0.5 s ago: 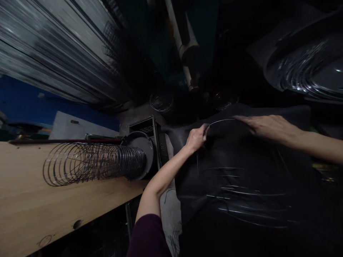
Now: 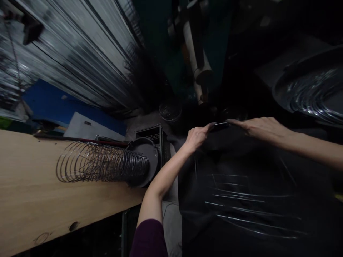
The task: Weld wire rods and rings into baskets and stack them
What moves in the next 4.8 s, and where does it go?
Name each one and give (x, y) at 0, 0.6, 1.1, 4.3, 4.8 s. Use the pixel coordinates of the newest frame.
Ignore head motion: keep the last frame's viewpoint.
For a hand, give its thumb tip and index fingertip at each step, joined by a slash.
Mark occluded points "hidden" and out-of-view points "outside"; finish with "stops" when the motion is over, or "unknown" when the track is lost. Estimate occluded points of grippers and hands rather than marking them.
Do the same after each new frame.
round wire basket: (244, 184) (233, 159) (228, 157) (217, 120) (205, 118)
left hand: (211, 129)/(215, 122) (197, 107)/(199, 105) (195, 106)/(197, 103) (186, 121)/(191, 124) (180, 120)/(184, 123)

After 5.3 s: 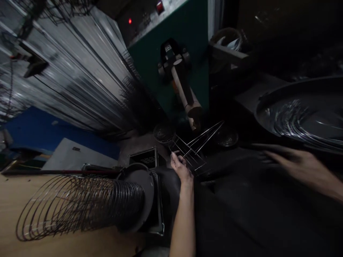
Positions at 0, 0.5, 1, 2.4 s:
round wire basket: (197, 146) (192, 145) (191, 146) (186, 145)
left hand: (172, 151)/(178, 152) (168, 154)/(175, 155) (168, 153)/(175, 154) (163, 146)/(169, 148)

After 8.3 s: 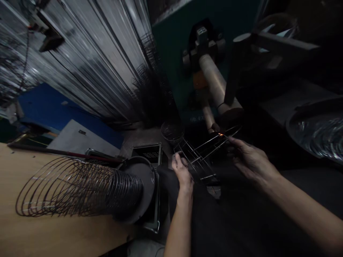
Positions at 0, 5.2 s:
round wire basket: (205, 155) (275, 193)
left hand: (178, 151)/(181, 155) (294, 158)/(283, 142)

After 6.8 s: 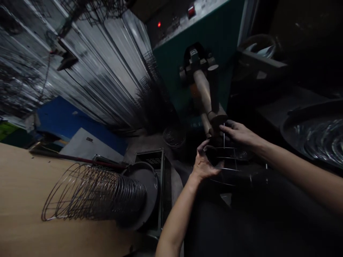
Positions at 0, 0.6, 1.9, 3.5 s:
round wire basket: (230, 163) (226, 156) (218, 152) (221, 157)
left hand: (226, 164)/(208, 142) (220, 155)/(202, 133) unknown
right hand: (218, 126)/(217, 126) (209, 123)/(215, 123) (311, 133)/(316, 130) unknown

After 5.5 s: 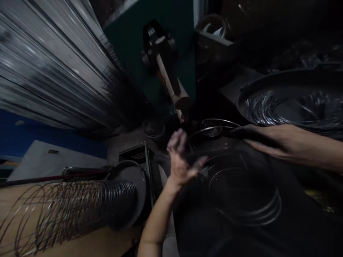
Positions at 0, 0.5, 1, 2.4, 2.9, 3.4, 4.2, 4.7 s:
round wire basket: (242, 187) (242, 187) (242, 187) (242, 187) (242, 187) (242, 187) (242, 187) (220, 173)
bunch of curved wires: (217, 124) (214, 130) (206, 136) (226, 132) (230, 140) (232, 132) (234, 135) (234, 127)
left hand: (211, 162)/(192, 135) (221, 129)/(204, 120) (211, 141)/(207, 145) (213, 130)/(207, 121) (208, 126)/(212, 125) unknown
right hand: (245, 143)/(237, 135) (206, 127)/(200, 126) (205, 122)/(201, 114) (221, 173)/(221, 175) (232, 180)/(236, 184) (246, 164)/(251, 168) (236, 171)/(239, 176) (236, 152)/(235, 155)

